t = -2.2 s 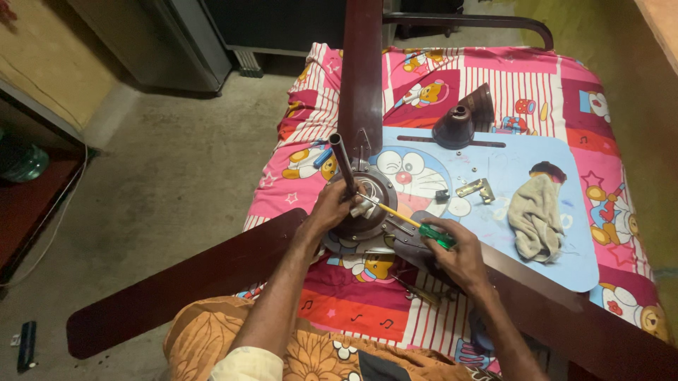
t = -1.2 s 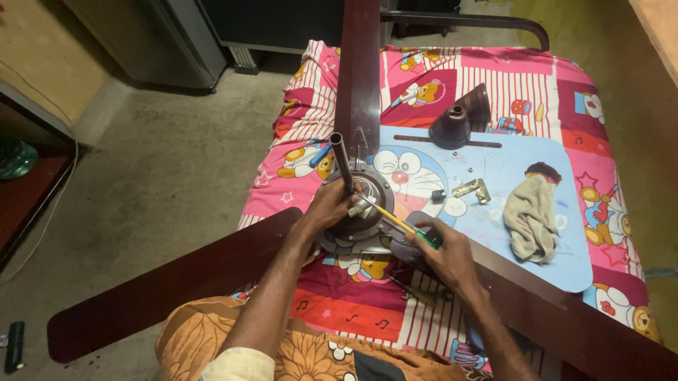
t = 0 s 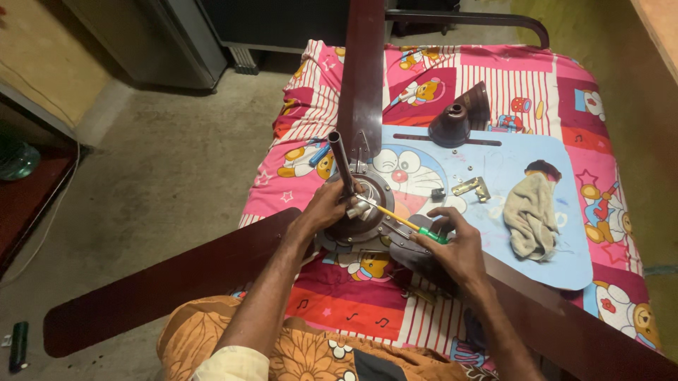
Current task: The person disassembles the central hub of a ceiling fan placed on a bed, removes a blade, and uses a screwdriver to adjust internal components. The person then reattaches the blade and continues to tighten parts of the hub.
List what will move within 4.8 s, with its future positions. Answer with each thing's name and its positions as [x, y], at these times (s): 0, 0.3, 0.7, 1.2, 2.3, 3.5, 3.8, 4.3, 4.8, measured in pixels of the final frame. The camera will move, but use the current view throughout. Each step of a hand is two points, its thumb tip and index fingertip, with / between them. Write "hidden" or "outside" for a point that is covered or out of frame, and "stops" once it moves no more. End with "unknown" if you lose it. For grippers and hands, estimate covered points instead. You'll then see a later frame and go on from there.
green-handled yellow screwdriver: [407, 223] [407, 225] [408, 225] [408, 225] [404, 225] [403, 247] [370, 267] [367, 285] [359, 303]
left hand: [356, 201]/[358, 189] [357, 202]/[358, 189] [358, 201]/[358, 189] [358, 202]/[359, 192] [359, 202]/[357, 192] [359, 197]/[361, 190] [361, 200]/[360, 192] [374, 166]/[369, 165] [316, 79]/[313, 73]
right hand: [416, 236]/[429, 216] [416, 233]/[423, 218] [425, 224]/[424, 212] [414, 238]/[420, 218] [410, 241]/[421, 220] [417, 268]/[420, 255] [384, 245]/[380, 235] [364, 267]/[363, 259] [343, 249]/[348, 219]

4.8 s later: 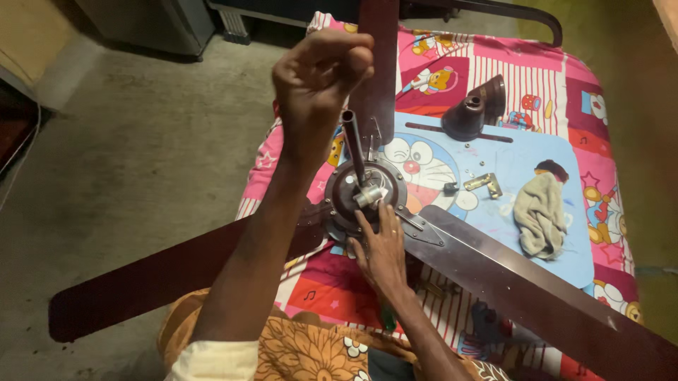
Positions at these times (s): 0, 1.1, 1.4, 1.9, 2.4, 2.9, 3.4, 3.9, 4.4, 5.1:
maroon three-blade ceiling fan: [366, 194] [355, 197] [355, 197] [354, 196] [352, 201] [353, 202] [362, 201] [356, 197] [357, 182] [351, 151]
dark metal fan downrod: [355, 147] [355, 147] [355, 147] [369, 146] [388, 160] [391, 163] [385, 169] [356, 152] [360, 125] [354, 93]
left hand: [361, 61]/[357, 53] [334, 230]/[337, 225] [270, 211]/[270, 209] [260, 208]/[259, 206] [258, 201]/[258, 201] [257, 200]/[256, 201] [265, 198]/[264, 199] [272, 201]/[271, 203] [272, 188]/[271, 189] [278, 168]/[276, 171]
right hand: [352, 240]/[360, 210] [359, 268]/[355, 255] [363, 269]/[361, 257] [346, 200]/[368, 175] [362, 213]/[363, 186] [380, 209]/[376, 170] [415, 200]/[417, 187] [390, 241]/[408, 209] [433, 236]/[413, 203] [423, 192]/[415, 176]

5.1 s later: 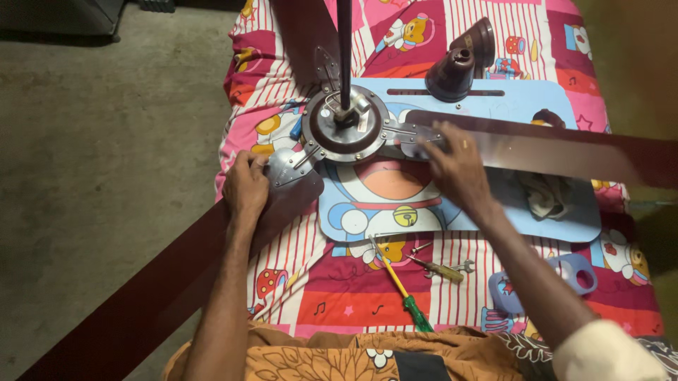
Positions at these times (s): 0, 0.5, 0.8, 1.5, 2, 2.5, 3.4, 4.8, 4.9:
maroon three-blade ceiling fan: [344, 124] [346, 124] [348, 127] [364, 174] stops
dark metal fan downrod: [344, 53] [354, 60] [357, 62] [370, 128] stops
small metal nut: hidden hidden hidden hidden hidden [430, 260] [437, 265] [444, 265] [452, 255]
left hand: [261, 156]/[259, 159] [263, 157]/[262, 159] [262, 164]/[261, 164] [269, 194]/[268, 195] [412, 233]/[415, 232] [428, 248]/[428, 246] [433, 263]/[436, 262] [440, 262]/[445, 267] [446, 263]/[448, 263]
right hand: [431, 159]/[422, 142] [418, 220]/[417, 213] [506, 136]/[514, 126] [528, 212]/[535, 212] [489, 218]/[488, 211] [449, 270]/[451, 261] [450, 271]/[446, 269] [453, 271]/[450, 264] [467, 259]/[465, 251]

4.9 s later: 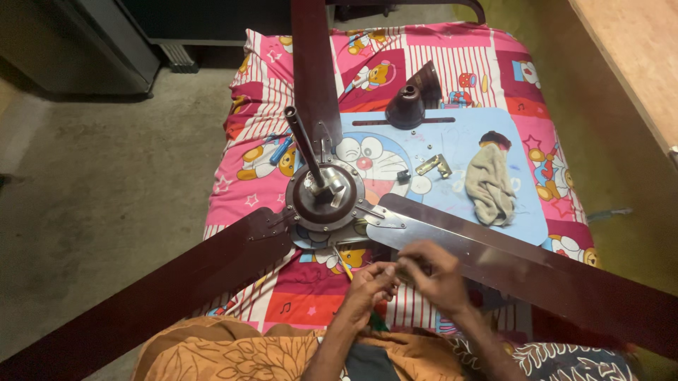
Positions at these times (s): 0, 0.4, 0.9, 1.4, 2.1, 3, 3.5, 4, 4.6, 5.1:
green-handled yellow screwdriver: [351, 277] [351, 277] [376, 273] [354, 318] outside outside outside outside outside [289, 262]
small metal nut: [397, 261] [423, 229] [453, 193] stops
left hand: [391, 268]/[397, 269] [387, 266]/[385, 261] [363, 266]/[345, 255] [361, 279]/[350, 268] [270, 320]/[293, 330] outside outside outside/[208, 369] [204, 299]/[235, 304] [304, 208]/[320, 217]
right hand: [404, 262]/[403, 255] [458, 195]/[458, 188] [524, 291]/[523, 275] [622, 353]/[629, 356] outside outside outside outside [635, 367]/[633, 377] unknown

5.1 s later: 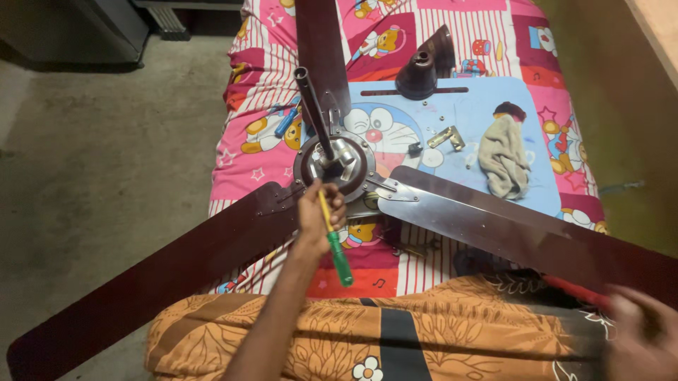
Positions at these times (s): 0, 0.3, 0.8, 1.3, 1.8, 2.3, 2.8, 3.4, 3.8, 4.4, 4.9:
green-handled yellow screwdriver: [329, 228] [358, 217] [390, 184] [385, 197] [383, 196] [382, 191] [386, 188] [462, 164] [465, 164] [509, 152] [385, 186]
dark metal fan downrod: [316, 113] [316, 113] [316, 113] [319, 118] [312, 119] [313, 114] [311, 111] [394, 135] [451, 140] [495, 143] [491, 152]
left hand: [316, 181]/[333, 191] [343, 172]/[360, 177] [325, 159]/[312, 139] [337, 167]/[333, 145] [336, 166]/[325, 145] [324, 139]/[322, 115] [324, 105]/[307, 97] [397, 104]/[388, 101] [430, 143]/[422, 125] [333, 163]/[328, 133] [338, 167]/[314, 149]

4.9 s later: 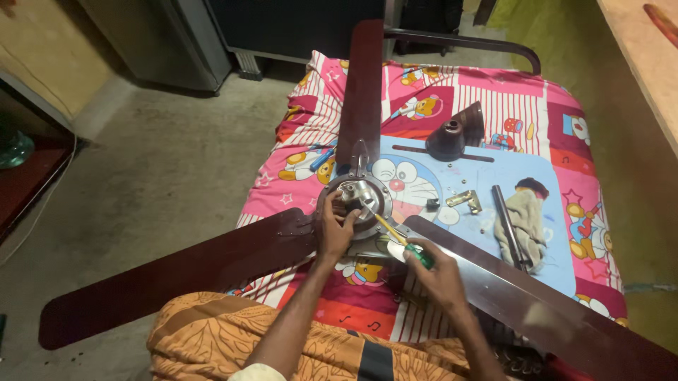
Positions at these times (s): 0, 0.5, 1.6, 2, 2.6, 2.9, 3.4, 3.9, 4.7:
green-handled yellow screwdriver: [397, 236] [381, 242] [382, 242] [381, 243] [381, 243] [380, 236] [379, 242] [407, 233] [379, 180]
left hand: [358, 211]/[340, 191] [357, 210]/[343, 194] [360, 210]/[342, 194] [360, 210]/[341, 195] [357, 209]/[341, 195] [353, 207]/[341, 195] [354, 208]/[341, 198] [355, 206]/[339, 198] [352, 196]/[344, 192]
right hand: [408, 255]/[410, 240] [389, 259]/[389, 248] [389, 258]/[388, 248] [389, 259]/[387, 248] [392, 251]/[385, 247] [385, 250]/[391, 239] [387, 251]/[386, 247] [406, 249]/[410, 243] [364, 205]/[380, 194]

